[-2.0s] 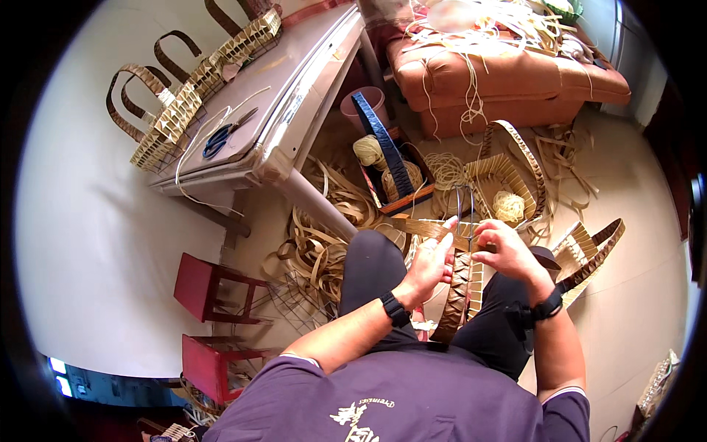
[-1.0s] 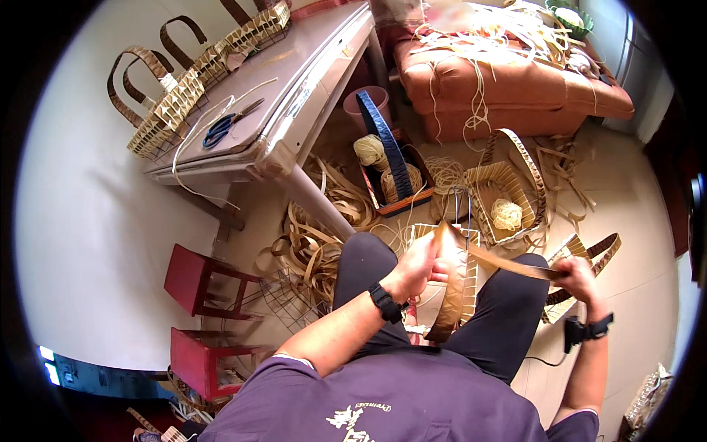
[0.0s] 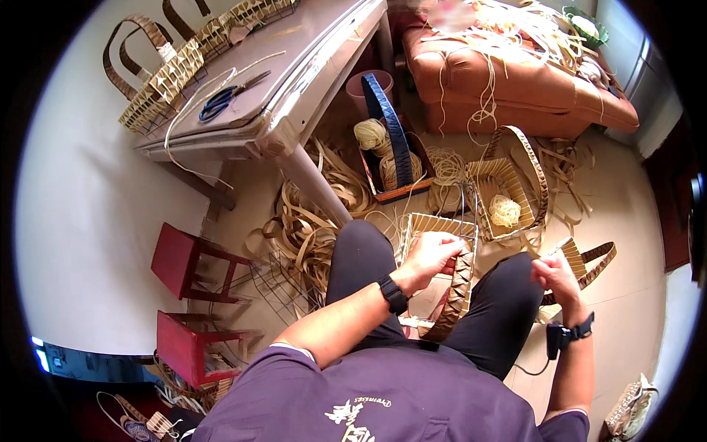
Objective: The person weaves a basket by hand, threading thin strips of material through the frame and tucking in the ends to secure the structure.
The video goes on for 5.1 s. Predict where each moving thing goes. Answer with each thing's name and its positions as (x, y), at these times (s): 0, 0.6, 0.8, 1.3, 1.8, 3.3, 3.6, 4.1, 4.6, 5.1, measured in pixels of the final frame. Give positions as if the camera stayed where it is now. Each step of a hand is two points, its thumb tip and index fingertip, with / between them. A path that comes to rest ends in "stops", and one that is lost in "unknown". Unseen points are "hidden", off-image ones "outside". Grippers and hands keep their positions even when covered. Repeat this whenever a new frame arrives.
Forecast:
long flat brown weaving strip: (517, 261) (497, 264) (502, 267) (502, 266) (493, 293) (484, 233) (450, 235) (355, 249) (417, 228) (393, 229)
left hand: (470, 251)/(473, 256) (476, 259)/(479, 263) (476, 261)/(480, 263) (478, 256)/(487, 256) (468, 241)/(476, 245) (421, 233)/(426, 227) (424, 242)/(417, 244) (301, 245)/(303, 233) (407, 227)/(402, 233) (441, 250)/(431, 265)
right hand: (540, 267)/(543, 283) (521, 269)/(528, 287) (522, 267)/(530, 282) (517, 266)/(518, 279) (493, 257)/(490, 273) (463, 273)/(455, 276) (465, 276)/(459, 281) (462, 276)/(454, 281) (461, 282)/(453, 288) (459, 283)/(450, 290)

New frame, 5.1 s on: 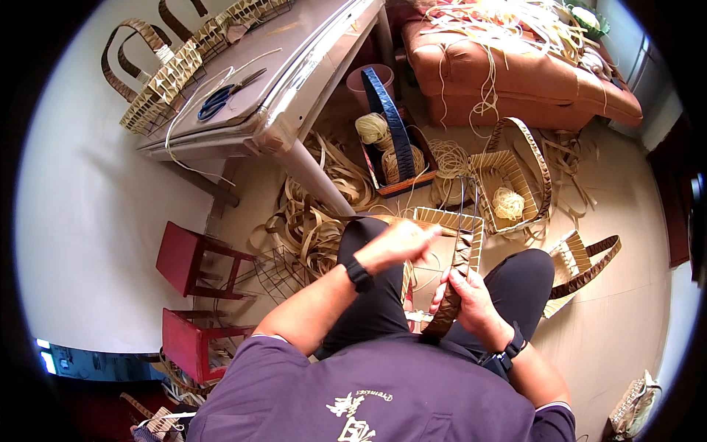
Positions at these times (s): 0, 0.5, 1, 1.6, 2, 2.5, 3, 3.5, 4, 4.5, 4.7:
long flat brown weaving strip: (395, 222) (384, 199) (387, 210) (386, 199) (408, 177) (407, 185) (439, 181) (592, 289) (562, 238) (530, 245) (512, 225)
left hand: (444, 243)/(434, 259) (464, 230)/(461, 242) (464, 235)/(471, 243) (450, 228)/(440, 245) (482, 222)/(464, 228) (468, 239)/(465, 248) (471, 239)/(469, 252) (476, 247)/(478, 259) (470, 238)/(477, 252) (473, 272)/(477, 283) (476, 275)/(478, 284)

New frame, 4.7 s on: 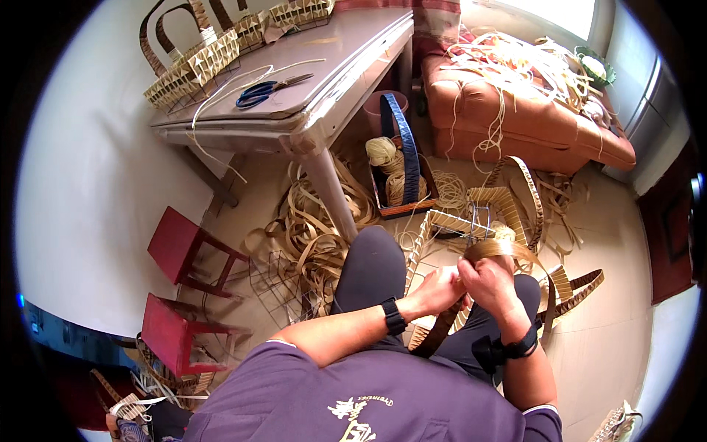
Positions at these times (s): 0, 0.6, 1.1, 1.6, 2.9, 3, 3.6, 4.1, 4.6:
long flat brown weaving strip: (510, 249) (505, 263) (481, 232) (446, 205) (307, 249) (286, 262) (394, 237) (446, 173) (479, 243)
left hand: (473, 292)/(474, 301) (473, 273)/(474, 249) (444, 262)/(442, 253) (442, 245)/(442, 249) (216, 256)/(219, 252) (194, 266)/(194, 268) (428, 236)/(427, 258) (518, 209)/(510, 232) (470, 255)/(472, 275)
right hand: (470, 266)/(478, 282) (479, 265)/(464, 268) (478, 270)/(465, 279) (480, 267)/(465, 274) (478, 263)/(464, 272) (480, 262)/(465, 273) (485, 266)/(470, 274) (480, 255)/(465, 273) (481, 259)/(460, 275)

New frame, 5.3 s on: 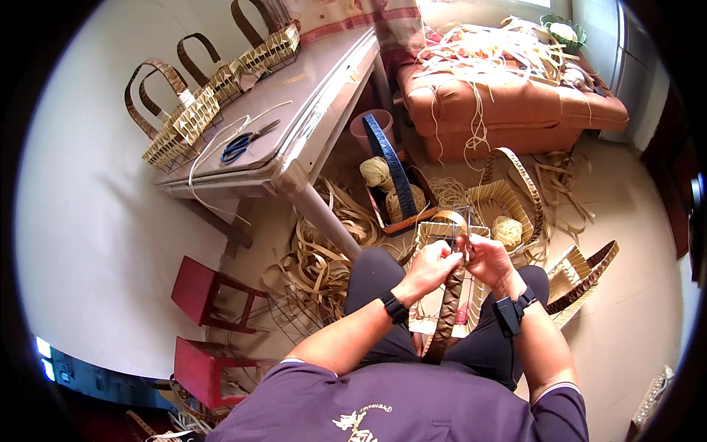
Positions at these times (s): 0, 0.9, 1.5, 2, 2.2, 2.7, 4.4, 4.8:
long flat brown weaving strip: (447, 215) (580, 275) (527, 250) (507, 249) (498, 251) (507, 250) (467, 223) (429, 219)
left hand: (466, 265)/(457, 273) (467, 272)/(465, 283) (465, 270)/(471, 278) (467, 269)/(473, 278) (465, 270)/(473, 284) (472, 273)/(474, 283) (474, 259)/(489, 247) (403, 231)/(414, 223)
right hand: (484, 244)/(470, 240) (647, 280)/(644, 261) (565, 273)/(545, 284) (517, 267)/(499, 268) (516, 241)/(503, 257) (522, 242)/(508, 252) (478, 254)/(467, 266) (478, 255)/(461, 269)

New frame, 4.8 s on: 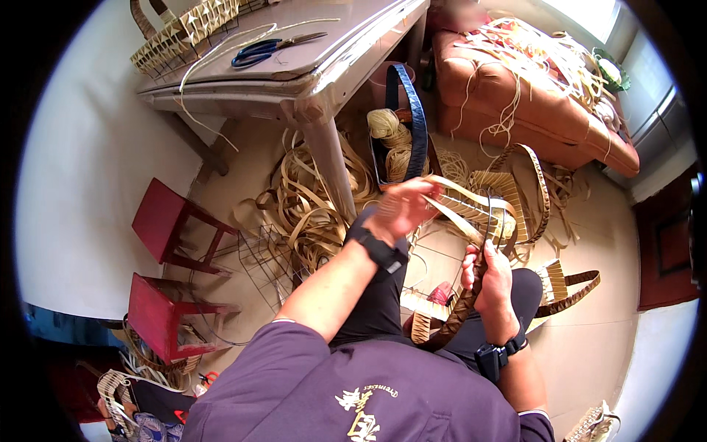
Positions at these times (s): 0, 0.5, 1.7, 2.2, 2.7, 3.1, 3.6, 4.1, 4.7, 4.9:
long flat brown weaving strip: (464, 191) (333, 225) (466, 186) (478, 199) (503, 211) (555, 308) (514, 251) (535, 211) (502, 205) (483, 202)
left hand: (432, 196)/(445, 190) (228, 221)/(227, 221) (495, 239)/(490, 238) (487, 246)/(491, 257) (483, 237)/(486, 260) (500, 251)/(500, 268) (498, 254)/(496, 269) (497, 241)/(496, 264) (496, 236)/(500, 231) (454, 216)/(455, 209)
right hand: (501, 244)/(479, 253) (502, 246)/(484, 254) (496, 240)/(477, 251) (516, 236)/(509, 215) (561, 266)/(560, 257) (632, 385)/(628, 381) (533, 254)/(516, 273) (513, 225)/(511, 223) (495, 231)/(481, 241) (503, 233)/(484, 245)

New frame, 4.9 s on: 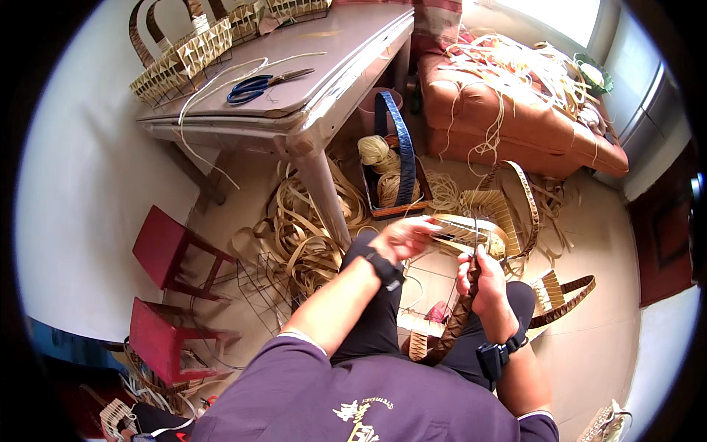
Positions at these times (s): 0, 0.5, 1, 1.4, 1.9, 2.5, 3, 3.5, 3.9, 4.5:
long flat brown weaving strip: (470, 222) (379, 241) (425, 207) (430, 204) (409, 212) (557, 304) (544, 265) (514, 204) (504, 214) (483, 221)
left hand: (442, 238)/(443, 231) (252, 242)/(252, 243) (481, 231)/(478, 247) (480, 243)/(478, 246) (479, 253)/(484, 267) (486, 255)/(490, 273) (485, 256)/(487, 274) (483, 247)/(488, 267) (477, 241)/(468, 243) (475, 241)/(486, 240)
right hand: (490, 251)/(472, 264) (486, 246)/(472, 258) (480, 251)/(472, 256) (486, 246)/(467, 262) (501, 242)/(489, 225) (614, 308)/(612, 306) (515, 252)/(506, 272) (498, 228)/(494, 224) (486, 233)/(472, 243) (485, 240)/(474, 251)

